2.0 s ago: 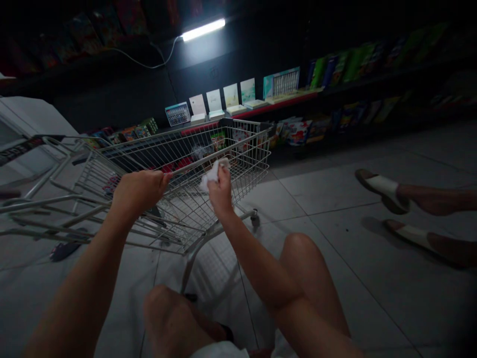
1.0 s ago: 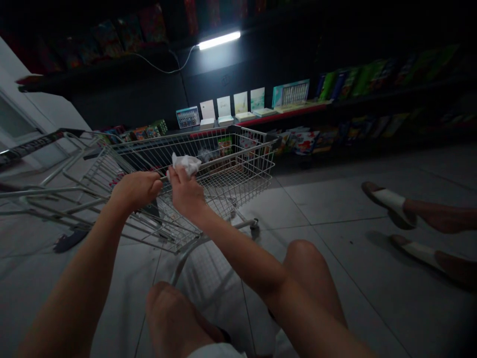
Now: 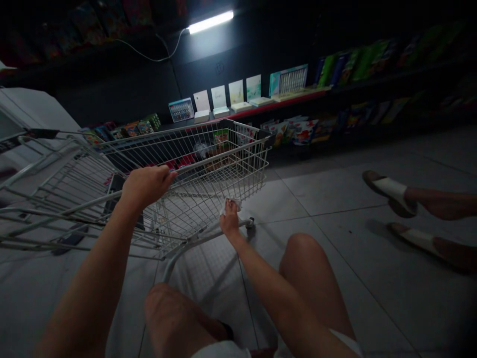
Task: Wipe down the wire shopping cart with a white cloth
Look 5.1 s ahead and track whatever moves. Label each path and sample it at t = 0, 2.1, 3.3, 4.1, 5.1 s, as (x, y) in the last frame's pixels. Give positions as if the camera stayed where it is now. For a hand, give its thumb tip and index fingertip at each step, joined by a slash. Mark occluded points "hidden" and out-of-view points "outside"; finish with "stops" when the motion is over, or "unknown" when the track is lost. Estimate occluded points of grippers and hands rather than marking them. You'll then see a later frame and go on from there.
wire shopping cart: (149, 182) (154, 181) (140, 190) (137, 189) (145, 187)
white cloth: (230, 205) (227, 195) (228, 210) (240, 166) (275, 172)
left hand: (174, 174)/(163, 179) (176, 175)/(164, 179) (155, 192)/(142, 200) (212, 173)/(196, 175) (205, 178)/(192, 177)
right hand: (224, 214)/(227, 197) (220, 202)/(224, 184) (227, 203)/(229, 199) (234, 184)/(228, 167) (261, 186)/(263, 170)

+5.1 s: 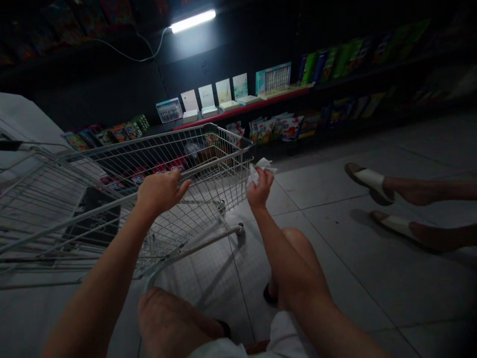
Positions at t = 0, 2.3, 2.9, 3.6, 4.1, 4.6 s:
wire shopping cart: (127, 194) (117, 202) (114, 204) (109, 209) (110, 213) (104, 214)
white cloth: (260, 170) (202, 228) (246, 148) (242, 154) (238, 205) (238, 203)
left hand: (189, 181)/(177, 180) (180, 186)/(172, 185) (176, 184)/(171, 185) (172, 194)/(161, 196) (208, 190)/(196, 187) (222, 192)/(208, 195)
right hand: (248, 184)/(249, 169) (201, 213)/(200, 212) (233, 167)/(228, 150) (242, 172)/(231, 158) (229, 219)/(229, 202) (239, 212)/(231, 204)

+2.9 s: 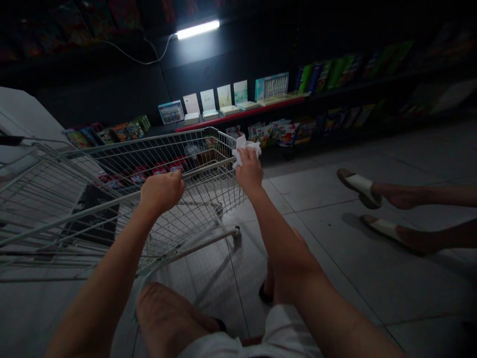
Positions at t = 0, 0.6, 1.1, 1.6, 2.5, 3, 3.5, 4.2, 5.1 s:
wire shopping cart: (123, 196) (119, 200) (121, 203) (115, 203) (117, 200) (116, 202) (118, 201) (118, 199) (117, 203)
white cloth: (247, 149) (243, 154) (237, 204) (238, 200) (236, 215) (236, 218) (226, 235) hidden (205, 166)
left hand: (182, 180)/(176, 181) (178, 188)/(166, 191) (212, 185)/(200, 183) (225, 188)/(211, 191) (222, 189)/(208, 192) (222, 189)/(208, 192) (222, 189)/(208, 192) (219, 190)/(207, 194) (218, 219)/(207, 221)
right hand: (234, 167)/(230, 151) (243, 171)/(232, 158) (229, 217)/(229, 200) (239, 209)/(232, 201) (235, 227)/(228, 218) (233, 235)/(226, 223) (226, 243)/(222, 229) unknown

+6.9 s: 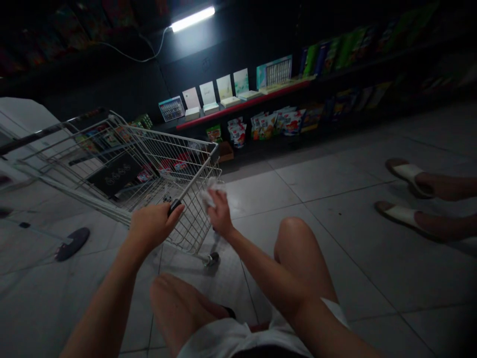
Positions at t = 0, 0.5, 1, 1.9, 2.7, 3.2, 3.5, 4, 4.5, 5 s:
wire shopping cart: (138, 177) (143, 170) (146, 169) (144, 173) (143, 174) (140, 177) (138, 178) (137, 177) (139, 177) (142, 172)
white cloth: (212, 194) (198, 188) (227, 168) hidden (222, 212) (208, 230) (197, 244) (205, 193) (195, 179) (210, 172)
left hand: (182, 207)/(167, 220) (182, 199)/(170, 210) (181, 199)/(171, 212) (186, 200)/(175, 213) (187, 198)/(176, 210) (186, 198)/(176, 209) (185, 200)/(176, 210) (184, 202)/(176, 215) (181, 213)/(171, 221) (204, 192)/(186, 198)
right hand: (212, 203)/(209, 187) (190, 206)/(190, 189) (224, 176)/(221, 167) unknown

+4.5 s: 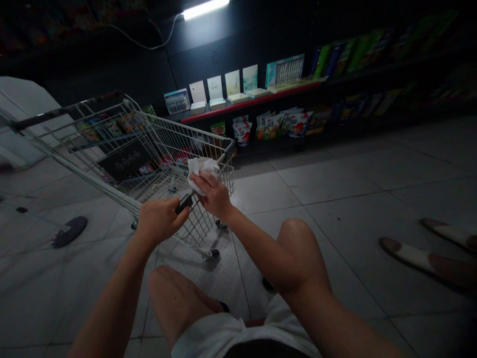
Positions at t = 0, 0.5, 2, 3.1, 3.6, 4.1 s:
white cloth: (202, 172) (218, 166) (232, 186) (228, 199) (228, 207) (208, 220)
left hand: (187, 206)/(175, 213) (213, 185)/(192, 191) (191, 193)/(179, 193) (209, 177)/(201, 178) stops
right hand: (202, 191)/(190, 176) (209, 192)/(203, 174) (224, 202)/(222, 186) (228, 207)/(223, 198) (224, 216)/(220, 207) (206, 215)/(208, 213)

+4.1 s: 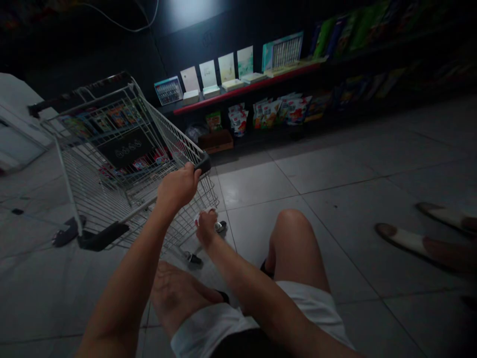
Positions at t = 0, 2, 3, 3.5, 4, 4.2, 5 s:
wire shopping cart: (133, 165) (147, 164) (178, 151) stops
white cloth: (202, 217) (204, 222) (193, 210) (207, 234) (196, 175) (191, 186) (205, 143)
left hand: (198, 173)/(191, 175) (169, 217)/(156, 234) (165, 200)/(152, 215) (164, 199)/(151, 213) (164, 200)/(152, 215) (169, 196)/(160, 209) (170, 186)/(165, 195)
right hand: (199, 212)/(202, 210) (202, 236)/(192, 222) (189, 227)/(185, 208) (205, 226)/(205, 221) (188, 187)/(187, 174) (184, 204)/(179, 184) (204, 154)/(202, 137)

